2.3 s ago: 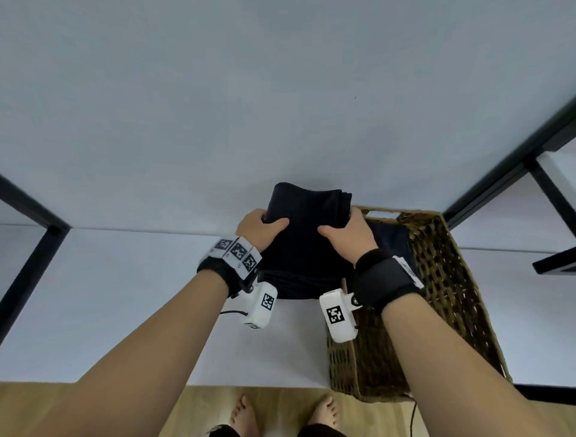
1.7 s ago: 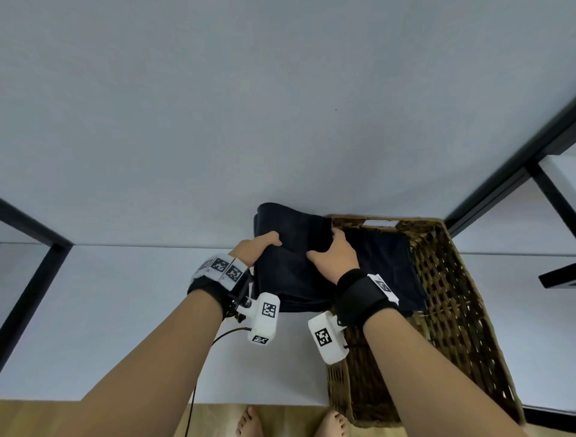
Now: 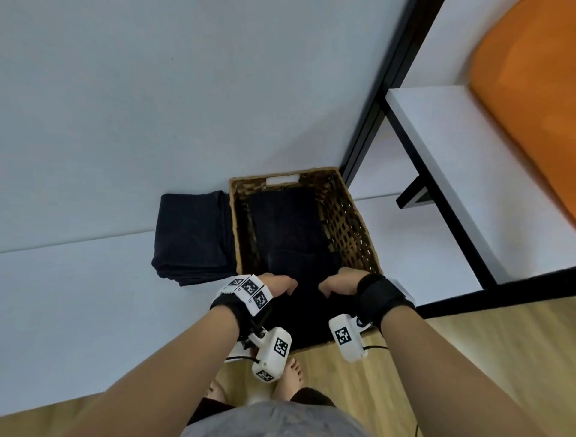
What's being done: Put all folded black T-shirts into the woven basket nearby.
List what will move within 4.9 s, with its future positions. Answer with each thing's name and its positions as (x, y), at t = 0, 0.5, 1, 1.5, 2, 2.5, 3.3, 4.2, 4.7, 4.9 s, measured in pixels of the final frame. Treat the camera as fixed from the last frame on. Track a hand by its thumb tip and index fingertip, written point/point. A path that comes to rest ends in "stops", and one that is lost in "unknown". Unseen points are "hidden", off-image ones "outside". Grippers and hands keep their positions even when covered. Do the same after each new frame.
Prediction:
folded black T-shirt: (304, 297) (306, 296) (304, 304) (274, 295) (274, 295) (274, 295) (274, 295) hidden hidden hidden
folded black T-shirt: (193, 232) (193, 232) (193, 232) (193, 232) (200, 230) (174, 242) (238, 192) (303, 289) (296, 300) (286, 291)
left hand: (291, 292)/(287, 297) (294, 287)/(286, 288) (291, 282)/(289, 287) (186, 217)/(193, 222) (184, 227)/(175, 242) (148, 245)/(158, 247) (209, 179)/(225, 185) (281, 282)/(268, 258) (294, 311)/(283, 266) (275, 269)/(273, 256)
right hand: (324, 296)/(332, 287) (326, 294)/(333, 289) (315, 290)/(314, 282) (238, 214)/(235, 217) (199, 227)/(193, 233) (171, 227)/(209, 226) (256, 176)/(263, 173) (325, 277)/(334, 265) (301, 293)/(309, 264) (273, 258)/(278, 259)

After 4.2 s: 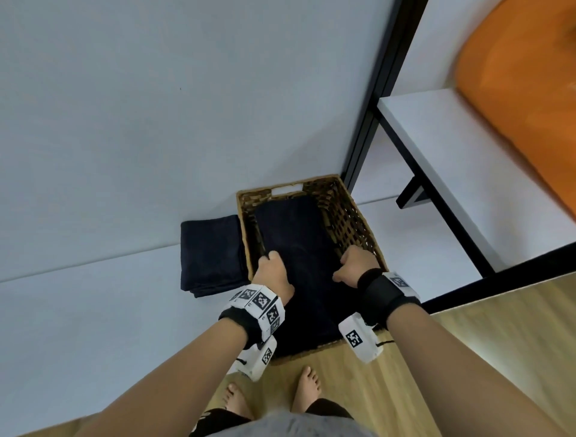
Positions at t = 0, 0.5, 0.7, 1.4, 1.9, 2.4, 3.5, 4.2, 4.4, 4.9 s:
folded black T-shirt: (313, 293) (307, 304) (297, 295) (297, 295) (297, 295) (297, 295) hidden hidden hidden hidden
folded black T-shirt: (212, 252) (212, 252) (212, 252) (215, 252) (163, 293) (152, 310) (315, 288) (313, 295) (311, 293) (315, 297)
left hand: (292, 287)/(277, 265) (305, 314)/(292, 272) (285, 274)/(282, 262) (202, 253)/(195, 265) (142, 302)/(141, 301) (133, 321)/(147, 318) (306, 289)/(288, 293) (303, 314)/(298, 260) (302, 302)/(298, 255) (184, 248)/(188, 253)
right hand: (334, 279)/(341, 268) (312, 296)/(317, 269) (282, 264)/(287, 265) (211, 267)/(214, 268) (192, 272)/(210, 276) (150, 296)/(181, 294) (327, 280)/(340, 275) (323, 309)/(316, 264) (321, 303)/(316, 260) (218, 253)/(216, 252)

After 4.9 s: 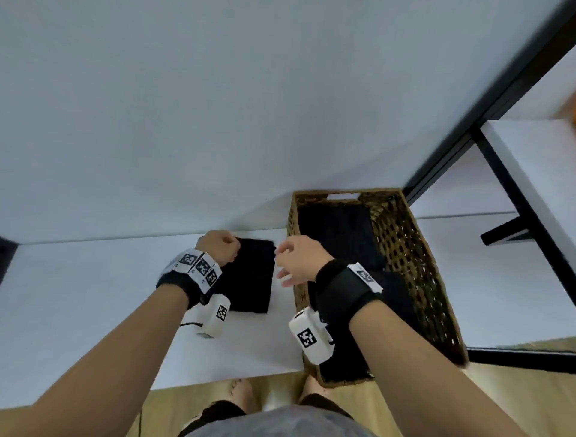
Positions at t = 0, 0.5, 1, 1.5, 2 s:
folded black T-shirt: (247, 276) (238, 276) (228, 263) (326, 220) (352, 225)
left hand: (237, 245)/(240, 251) (220, 288)/(209, 269) (212, 255)/(206, 261) (299, 213)/(281, 203) (332, 228)/(329, 205)
right hand: (278, 259)/(275, 257) (246, 271)/(264, 276) (234, 260)/(241, 255) (342, 209)/(347, 203) (369, 220)/(376, 206)

